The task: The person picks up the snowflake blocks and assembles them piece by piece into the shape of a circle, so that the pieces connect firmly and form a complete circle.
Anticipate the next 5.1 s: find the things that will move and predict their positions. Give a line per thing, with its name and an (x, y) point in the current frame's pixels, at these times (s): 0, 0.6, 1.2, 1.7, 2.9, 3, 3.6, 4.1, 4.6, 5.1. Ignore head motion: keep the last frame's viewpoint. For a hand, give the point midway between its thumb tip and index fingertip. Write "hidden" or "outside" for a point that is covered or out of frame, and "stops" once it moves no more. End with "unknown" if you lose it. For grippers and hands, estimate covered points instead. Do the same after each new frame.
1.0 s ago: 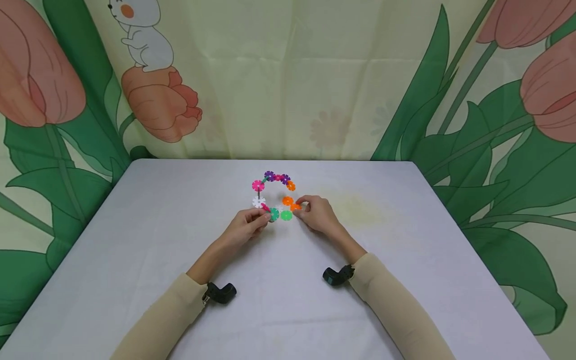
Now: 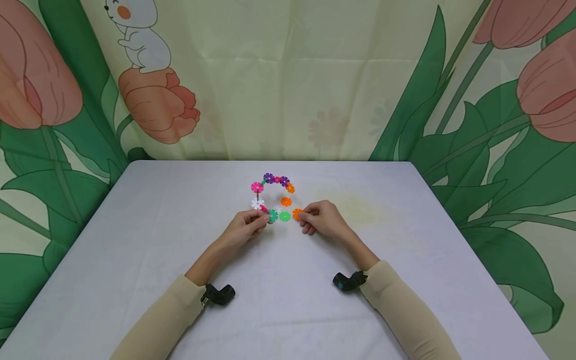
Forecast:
orange snowflake block: (298, 214) (292, 215) (285, 217) (284, 217) (281, 216) (281, 215) (278, 216) stops
right hand: (301, 220) (297, 220) (290, 224) (289, 224) (286, 223) (286, 222) (283, 222) (287, 222) (286, 216) (292, 220)

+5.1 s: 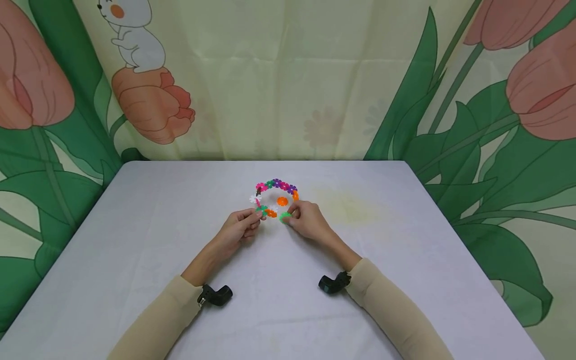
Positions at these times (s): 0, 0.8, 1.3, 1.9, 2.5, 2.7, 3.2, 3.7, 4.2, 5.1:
orange snowflake block: (271, 213) (271, 214) (271, 214) (272, 216) (271, 217) (271, 217) (271, 218) (269, 212) (266, 210) (257, 201)
light green snowflake block: (285, 216) (285, 221) (283, 219) (280, 221) (279, 223) (278, 223) (278, 224) (276, 219) (272, 215) (264, 206)
left hand: (265, 218) (266, 218) (266, 218) (265, 221) (266, 221) (265, 221) (265, 221) (266, 217) (275, 226) (265, 215)

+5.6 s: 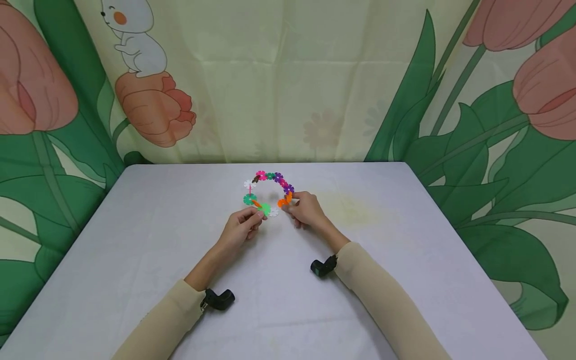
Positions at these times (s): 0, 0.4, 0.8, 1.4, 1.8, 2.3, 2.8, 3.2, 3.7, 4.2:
orange snowflake block: (283, 203) (288, 205) (294, 213) (281, 213) (278, 210) (276, 211) stops
right hand: (287, 204) (291, 208) (296, 219) (283, 219) (281, 216) (280, 217) stops

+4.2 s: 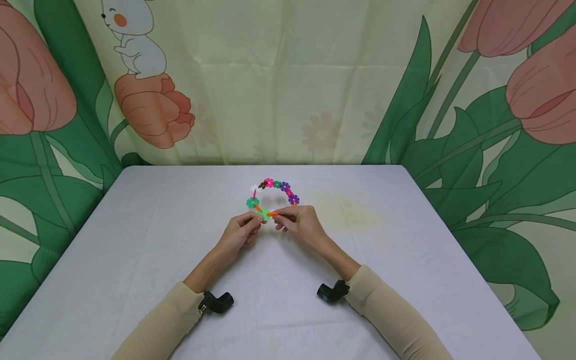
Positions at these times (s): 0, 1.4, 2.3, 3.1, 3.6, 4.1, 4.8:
white snowflake block: hidden (273, 215) (279, 226) (280, 212) (278, 212) stops
right hand: (275, 218) (273, 218) (281, 228) (285, 215) (283, 216) (283, 219) (283, 221)

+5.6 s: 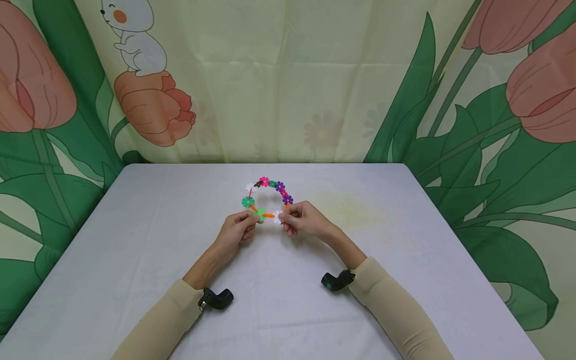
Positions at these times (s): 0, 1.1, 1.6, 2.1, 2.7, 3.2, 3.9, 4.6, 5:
orange snowflake block: (253, 209) (248, 203) stops
light green snowflake block: (259, 214) (252, 211) stops
orange snowflake block: (268, 215) (260, 213) stops
white snowflake block: (277, 217) (270, 214) (271, 214) (271, 215) (271, 214) (268, 213) (268, 214) (266, 214) (271, 215)
right hand: (284, 224) (275, 221) (294, 198) (292, 204) (287, 206) (286, 207) (289, 212) (286, 214) (290, 211)

